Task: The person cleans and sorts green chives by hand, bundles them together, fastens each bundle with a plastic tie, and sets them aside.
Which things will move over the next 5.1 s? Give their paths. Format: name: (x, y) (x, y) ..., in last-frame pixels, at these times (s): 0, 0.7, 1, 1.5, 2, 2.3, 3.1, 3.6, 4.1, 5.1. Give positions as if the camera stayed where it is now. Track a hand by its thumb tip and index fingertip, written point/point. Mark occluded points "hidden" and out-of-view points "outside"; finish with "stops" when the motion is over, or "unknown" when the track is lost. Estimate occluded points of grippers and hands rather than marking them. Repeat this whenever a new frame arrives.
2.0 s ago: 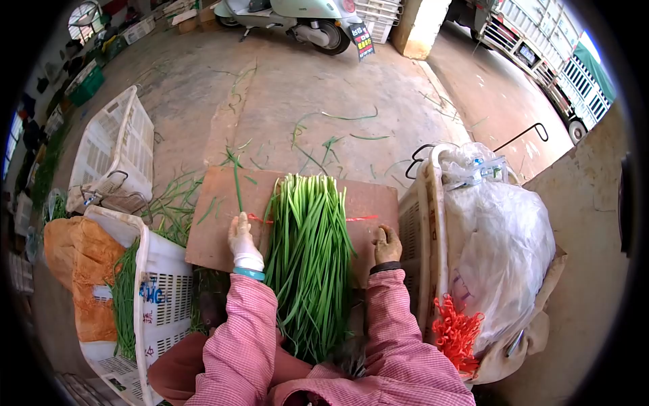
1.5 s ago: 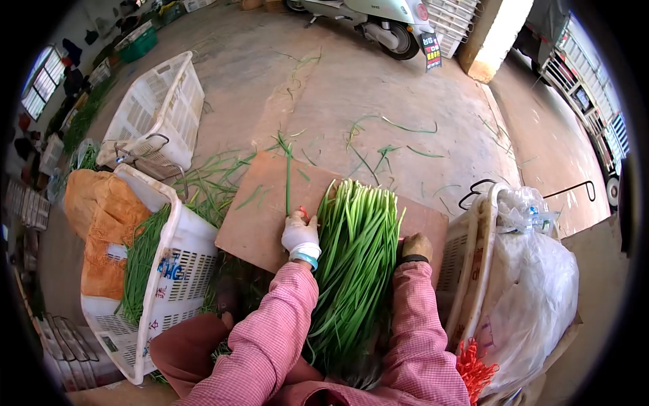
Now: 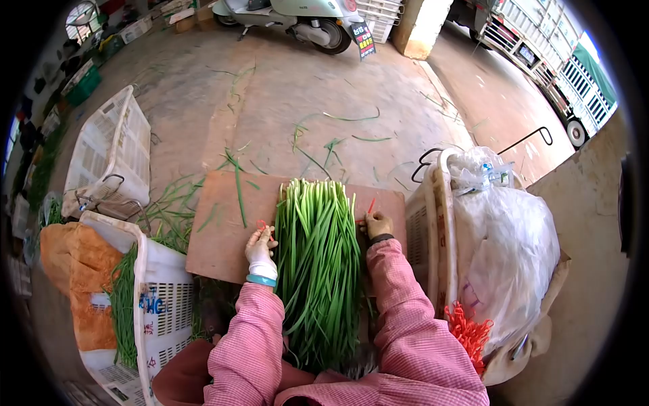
large bundle of green chives: (317, 262) (319, 259) (324, 270) (323, 275) (320, 270) (320, 273) (306, 257) (313, 276) (300, 287) (305, 276)
red plastic tie: (370, 208) (327, 232) (287, 229) (292, 228) (332, 229) (334, 229) (302, 241) (318, 241) (315, 242) (308, 242)
left hand: (266, 228)/(267, 226) (285, 230)/(281, 230) (290, 230)/(288, 231) (293, 236)/(291, 232) (289, 229)/(290, 225) (289, 231)/(290, 228) (278, 240)/(278, 238) (299, 240)/(296, 238) (300, 242)/(294, 241) (285, 221)/(280, 219)
right hand: (364, 214)/(363, 219) (327, 237)/(325, 233) (296, 238)/(292, 233) (292, 233)/(296, 230) (298, 232)/(298, 230) (301, 236)/(299, 231) (310, 148)/(287, 147) (320, 242)/(312, 232) (304, 252)/(301, 238) (313, 239)/(306, 242)

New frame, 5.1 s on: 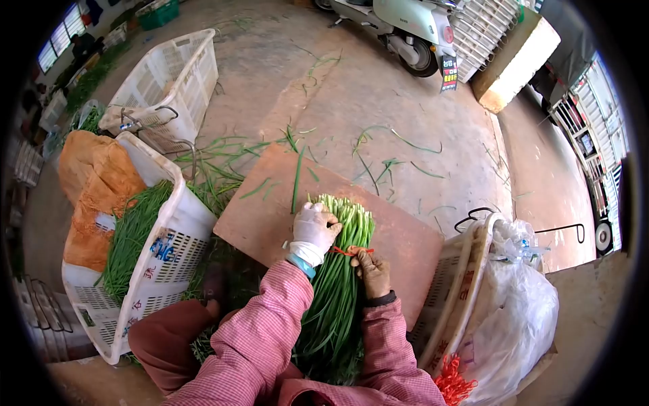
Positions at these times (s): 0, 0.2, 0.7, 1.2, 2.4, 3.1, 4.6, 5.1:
large bundle of green chives: (336, 282) (333, 281) (332, 279) (342, 279) (378, 293) (313, 234) (311, 252) outside
red plastic tie: (351, 252) (351, 251) (344, 251) (359, 253) (329, 254) (262, 234) (275, 277) outside
left hand: (339, 224)/(334, 220) (336, 217)/(330, 218) (312, 222)/(302, 210) (330, 206)/(291, 201) (336, 284)/(369, 287) (253, 275)/(246, 227) (267, 289)/(268, 275) unknown
right hand: (360, 251)/(351, 251) (360, 251)/(351, 251) (359, 251)/(350, 252) (381, 260)/(375, 256) (339, 234)/(348, 235) (280, 248)/(269, 241) (322, 316)/(324, 281) outside/(118, 377)

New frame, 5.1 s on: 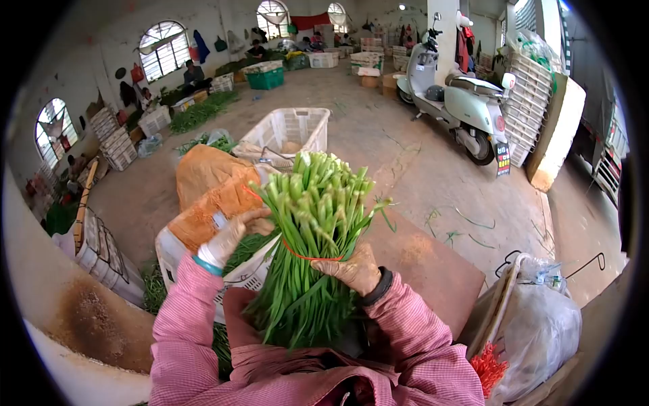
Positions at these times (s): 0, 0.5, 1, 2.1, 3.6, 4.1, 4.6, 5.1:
large bundle of green chives: (309, 249) (295, 307) (294, 307) (177, 299) (239, 349) (240, 355) (226, 345) (232, 326)
red plastic tie: (307, 257) (290, 312) (292, 307) (178, 273) (235, 348) (236, 348) (214, 330) hidden
left hand: (239, 224)/(268, 209) (261, 314)/(288, 301) (264, 319)/(289, 307) (173, 316)/(164, 258) (242, 369)/(222, 346) (231, 366)/(228, 345) (236, 356)/(215, 333) (234, 334)/(228, 321)
right hand: (316, 268)/(321, 228) (369, 191)/(347, 200) (356, 247)/(356, 235) (215, 266)/(197, 246) (260, 300)/(258, 295) (279, 309)/(274, 299) (212, 330)/(210, 317) (213, 325)/(214, 348)

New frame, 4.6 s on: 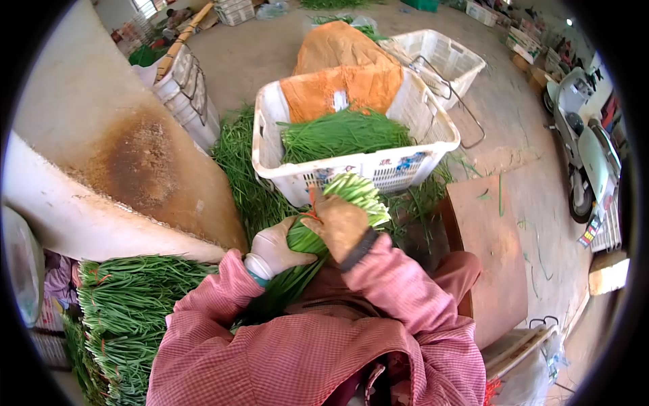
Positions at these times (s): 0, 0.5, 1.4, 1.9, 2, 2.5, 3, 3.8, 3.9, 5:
large bundle of green chives: (309, 239) (329, 218) (339, 210) (333, 242) (331, 246) (323, 168) (291, 164) (297, 216) (310, 229) (308, 222)
red plastic tie: (308, 216) hidden hidden (358, 229) (356, 222) (300, 172) (224, 178) (288, 213) (305, 231) hidden
left hand: (315, 258)/(302, 219) (321, 229)/(316, 209) (356, 235)/(334, 199) (342, 243)/(348, 187) (349, 260)/(364, 220) (319, 171)/(258, 127) (222, 188)/(220, 167) (252, 201)/(278, 191) (276, 220)/(300, 213) (316, 228)/(298, 211)
right hand: (311, 217)/(314, 200) (312, 211)/(295, 237) (363, 221)/(370, 206) (365, 229)/(349, 236) (353, 237)/(341, 241) (294, 208)/(326, 157) (229, 184)/(217, 145) (323, 229)/(334, 200) (320, 235)/(326, 206) (296, 220)/(298, 230)

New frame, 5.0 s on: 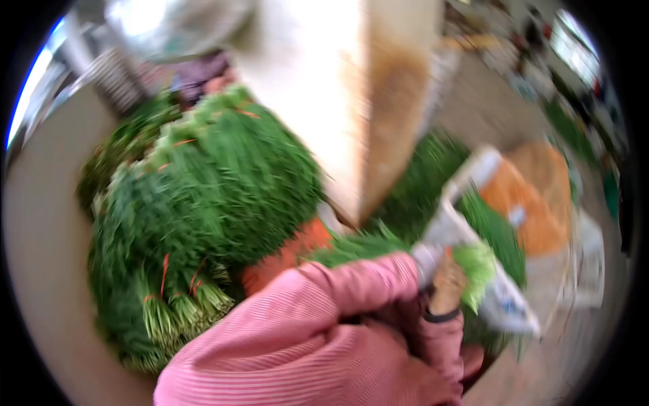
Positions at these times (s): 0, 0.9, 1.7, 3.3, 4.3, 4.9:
large bundle of green chives: (416, 262) (397, 302) (467, 301) (141, 311) hidden hidden
red plastic tie: hidden (441, 315) (451, 349) hidden hidden hidden
left hand: (442, 279)/(445, 256) (427, 328)/(457, 299) (444, 346)/(458, 349) unknown
right hand: (449, 262)/(442, 269) (475, 355)/(469, 334) (446, 383)/(439, 391) unknown

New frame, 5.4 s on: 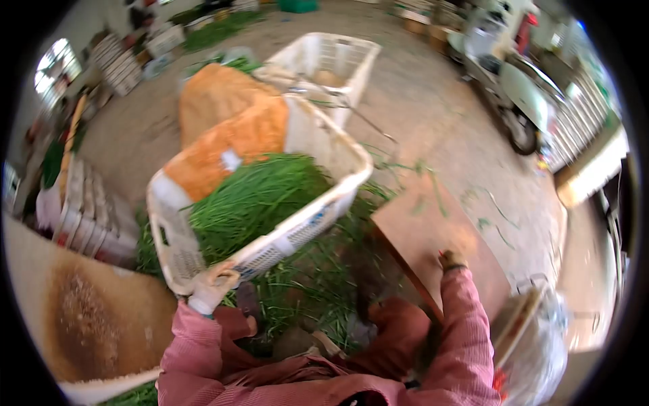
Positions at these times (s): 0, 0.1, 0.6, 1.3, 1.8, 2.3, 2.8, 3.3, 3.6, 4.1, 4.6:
red plastic tie: (441, 256) (442, 253) (444, 229) stops
white plastic crate of loose chives: (259, 198) (254, 197) (238, 194) (208, 211) (206, 213) (211, 214) (218, 213) (236, 206) (241, 196) (197, 240) (197, 240)
handful of green chives: hidden hidden hidden hidden hidden (243, 263) (234, 260) (205, 220) (205, 167) (206, 358) (138, 347)
left hand: (234, 279)/(233, 264) (231, 276)/(229, 260) (166, 234)/(151, 222) (167, 228)/(148, 217) (166, 226)/(148, 215) (167, 222)/(148, 213) (166, 222)/(149, 212) (166, 216)/(149, 211) (167, 237)/(153, 229) (218, 344)/(183, 274) (123, 343)/(126, 325)
right hand: (438, 256)/(443, 258) (430, 254)/(438, 256) (371, 179)/(363, 160) (215, 268)/(212, 258) (229, 280)/(221, 272) (226, 284)/(220, 277) (229, 279)/(222, 282) (204, 232)/(200, 226) (194, 90)/(205, 72) (151, 313)/(144, 277) (155, 376)/(129, 317)

